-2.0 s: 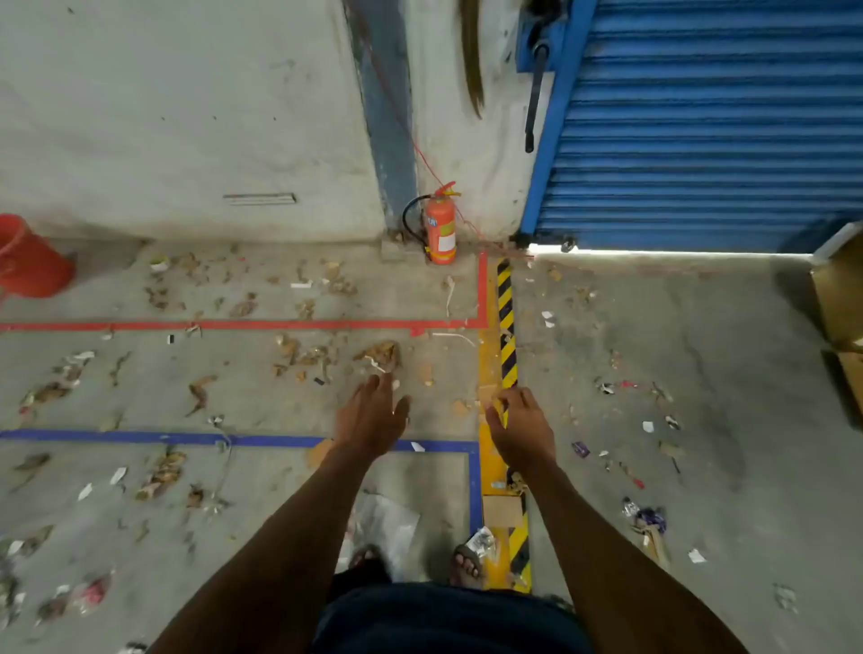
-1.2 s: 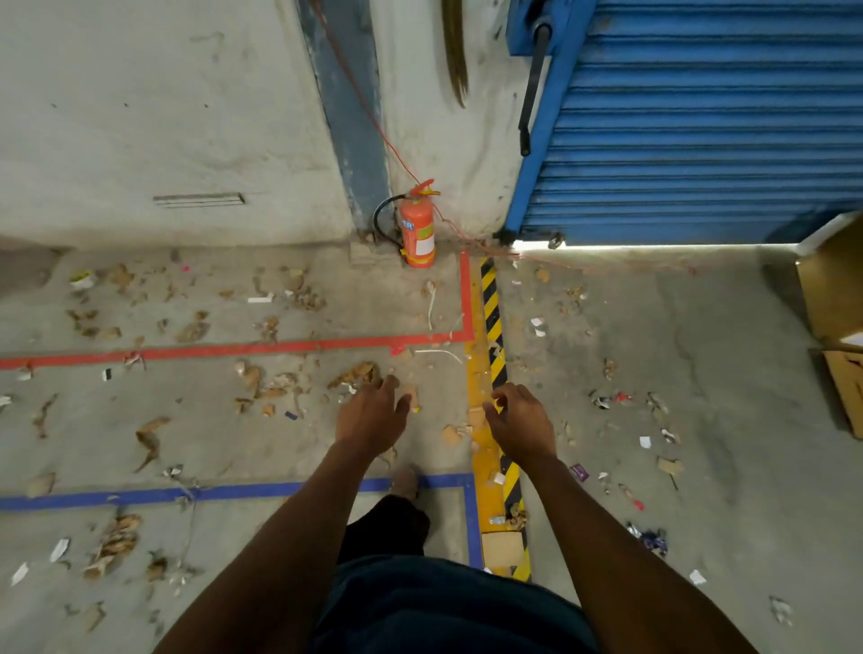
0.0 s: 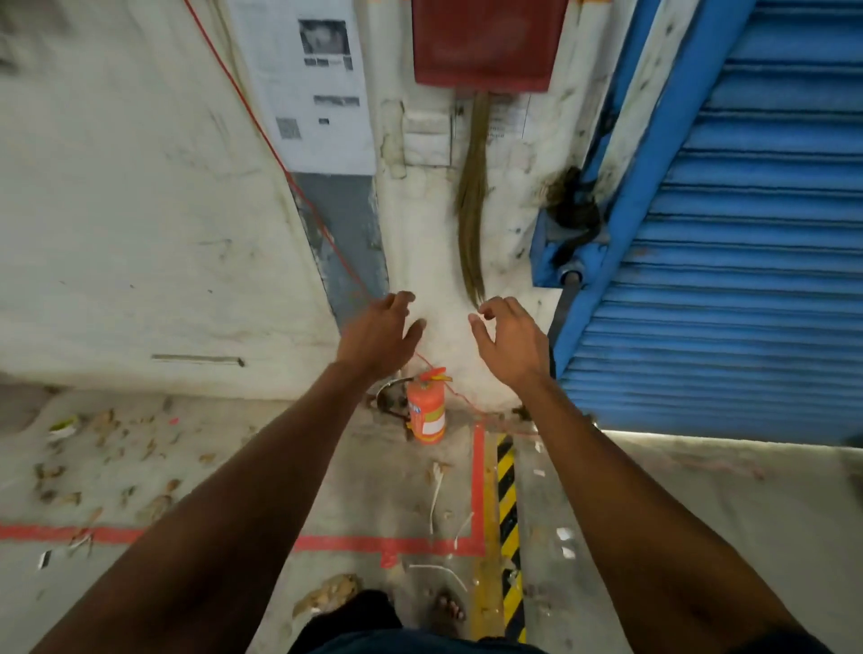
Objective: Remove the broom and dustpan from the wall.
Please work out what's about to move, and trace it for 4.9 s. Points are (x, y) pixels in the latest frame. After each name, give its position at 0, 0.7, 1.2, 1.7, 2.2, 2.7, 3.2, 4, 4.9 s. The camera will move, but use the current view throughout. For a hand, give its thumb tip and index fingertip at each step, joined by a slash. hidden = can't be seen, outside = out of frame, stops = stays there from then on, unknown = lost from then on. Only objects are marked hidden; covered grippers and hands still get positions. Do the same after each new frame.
red plastic dustpan: (487, 38) (487, 38) (496, 20) (483, 23) outside (501, 33) (468, 3) (407, 55) outside
left hand: (423, 317)/(413, 295) outside outside outside outside outside outside outside outside
right hand: (477, 315)/(482, 314) outside outside outside outside outside outside outside outside

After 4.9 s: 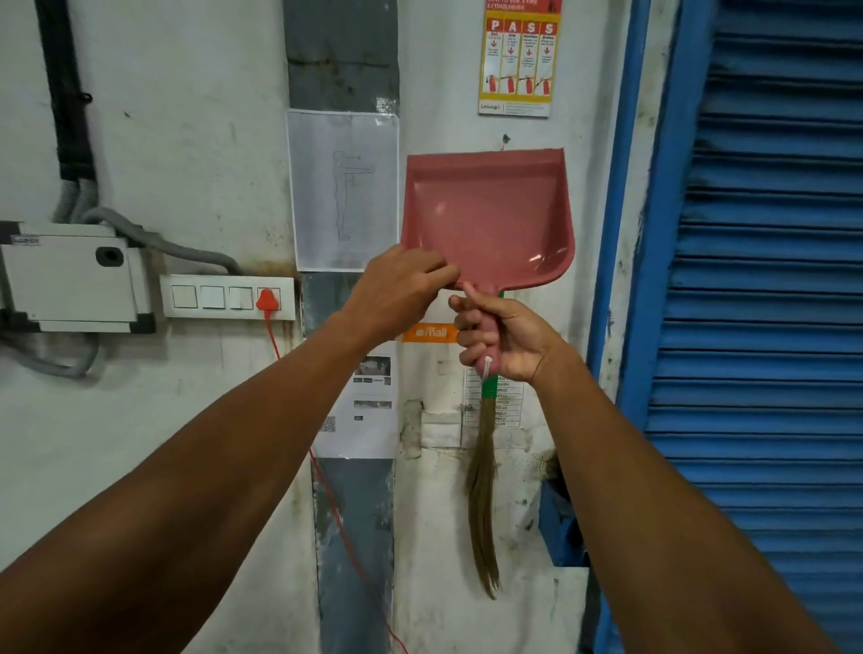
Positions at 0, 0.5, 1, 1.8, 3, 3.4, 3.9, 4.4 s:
red plastic dustpan: (488, 232) (527, 214) (532, 224) (595, 242) (608, 266) (636, 361) outside outside
grass broom with green handle: (489, 388) (489, 388) (489, 388) (489, 388) (495, 339) (477, 430) (458, 638) outside
left hand: (436, 279)/(446, 276) (458, 266)/(474, 266) (452, 272)/(475, 259) (502, 343)/(507, 332) (480, 350)/(488, 344) (480, 454)/(480, 439) outside outside
right hand: (460, 292)/(454, 306) (483, 283)/(495, 321) (490, 306)/(518, 321) (547, 302)/(575, 320) (565, 323)/(592, 336) (585, 425)/(618, 445) outside outside

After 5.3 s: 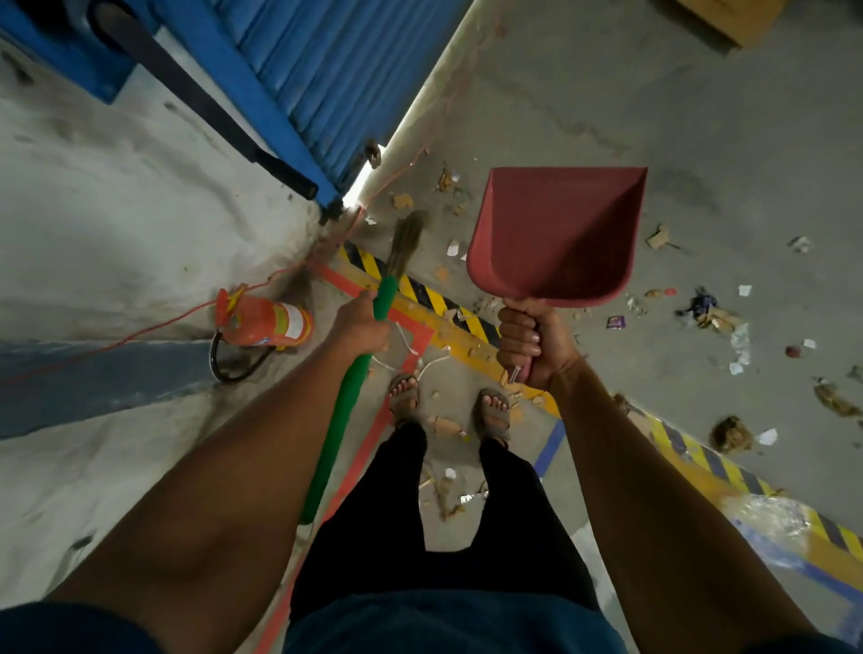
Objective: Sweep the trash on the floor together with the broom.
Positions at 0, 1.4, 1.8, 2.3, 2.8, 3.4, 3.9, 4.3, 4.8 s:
red plastic dustpan: (557, 245) (540, 272) (560, 305) (570, 322) (574, 331) (531, 282) (527, 252) (519, 256) (525, 219)
grass broom with green handle: (375, 317) (383, 317) (417, 362) (397, 363) (414, 343) (394, 292) (365, 263) (401, 301) (373, 217)
left hand: (389, 333)/(378, 299) (386, 319)/(384, 299) (410, 365)/(425, 349) (399, 370)/(401, 353) (411, 354)/(416, 330) (389, 301)/(397, 281) (370, 268)/(364, 247) (386, 305)/(404, 290) (377, 226)/(371, 204)
right hand: (500, 308)/(527, 327) (493, 304)/(506, 324) (509, 331)/(520, 352) (519, 348)/(532, 369) (521, 360)/(536, 383) (485, 316)/(501, 336) (480, 287)/(496, 306) (473, 288)/(487, 307) (479, 253)/(495, 274)

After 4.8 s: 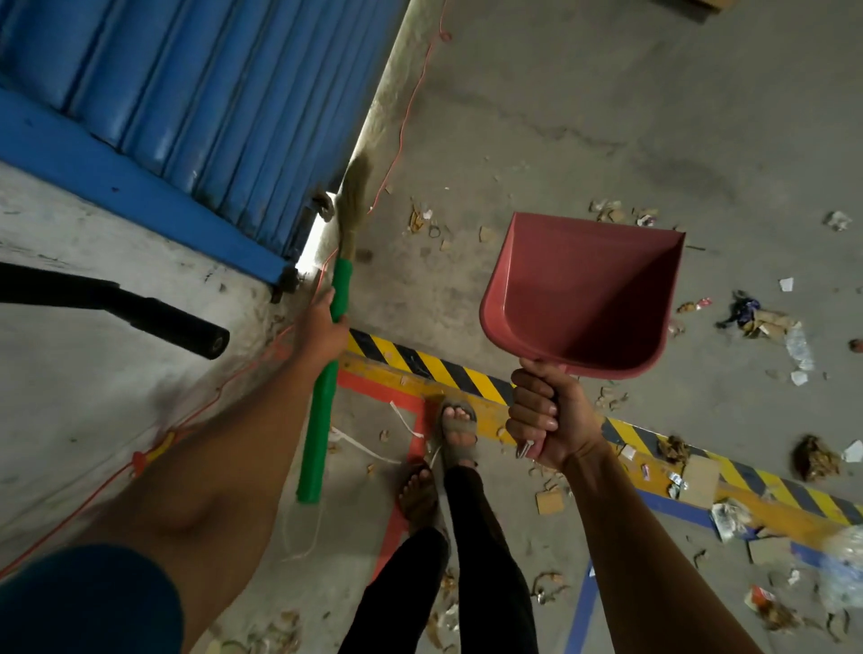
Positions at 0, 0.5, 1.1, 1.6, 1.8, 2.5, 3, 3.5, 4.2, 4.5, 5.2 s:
red plastic dustpan: (581, 302) (595, 254) (598, 246) (660, 263) (664, 274) (684, 197) (659, 150) (659, 96) (646, 77) (661, 63) outside
grass broom with green handle: (337, 303) (400, 326) (421, 336) (412, 273) (436, 272) (451, 197) (484, 217) (458, 101) (496, 118) (474, 66) (549, 1)
left hand: (345, 319)/(331, 289) (390, 345)/(400, 312) (414, 352)/(425, 325) (422, 289)/(405, 262) (444, 279)/(435, 259) (451, 215)/(448, 187) (472, 227)/(481, 209) (457, 114)/(457, 92) (479, 129)/(494, 109) (477, 76)/(471, 55) (546, 16)/outside
right hand: (517, 366)/(548, 395) (536, 315)/(566, 340) (543, 305)/(572, 328) (593, 315)/(620, 341) (598, 321)/(623, 349) (614, 246)/(637, 276) (595, 193)/(616, 218) (591, 134)/(610, 158) (585, 114)/(603, 139) (601, 104)/(620, 124) (693, 21)/(712, 45)

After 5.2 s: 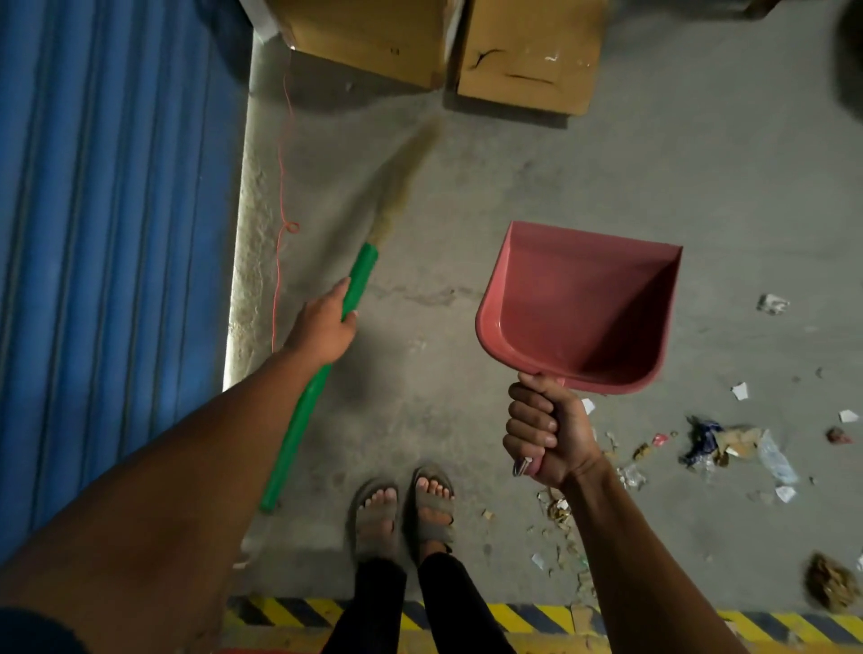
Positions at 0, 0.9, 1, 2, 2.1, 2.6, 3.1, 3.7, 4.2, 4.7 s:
red plastic dustpan: (578, 313) (700, 395) (700, 407) outside outside outside outside outside outside outside
grass broom with green handle: (352, 290) (431, 296) (421, 309) (532, 440) (556, 481) (564, 481) outside outside outside (518, 635)
cardboard and paper scraps: (587, 485) (587, 485) (587, 485) (587, 485) (703, 571) outside outside outside stops
left hand: (353, 314)/(344, 277) (420, 320)/(424, 287) (415, 331)/(412, 306) (528, 458)/(533, 433) (548, 499)/(560, 475) (552, 506)/(562, 468) outside outside/(583, 651) outside outside/(502, 621)
right hand: (512, 382)/(546, 410) (601, 423)/(623, 460) (599, 432)/(620, 469) outside outside outside outside outside outside outside

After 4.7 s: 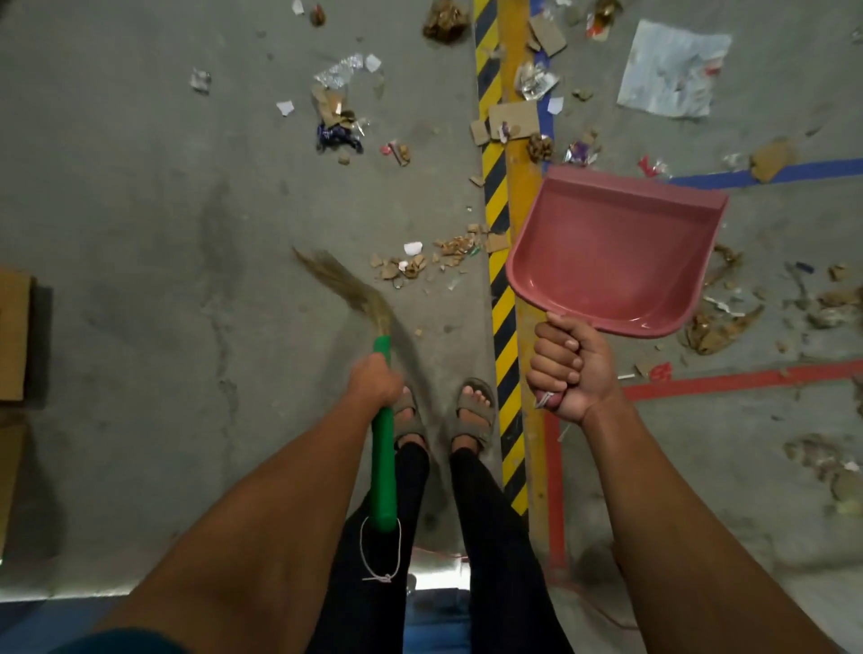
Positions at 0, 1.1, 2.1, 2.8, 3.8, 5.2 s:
red plastic dustpan: (615, 256) (714, 309) (734, 348) (717, 357) (708, 415) (825, 415)
grass broom with green handle: (382, 361) (509, 313) (561, 372) (504, 372) (490, 426) (522, 365)
cardboard and paper scraps: (434, 255) (569, 258) (684, 223) stops
left hand: (396, 378)/(378, 373) (516, 339)/(504, 318) (549, 403)/(548, 372) (510, 395)/(496, 379) (503, 450)/(487, 440) (537, 393)/(513, 355)
right hand: (540, 322)/(570, 346) (626, 361)/(651, 389) (642, 392)/(668, 424) (624, 401)/(651, 433) (614, 448)/(639, 485) (719, 441)/(737, 473)

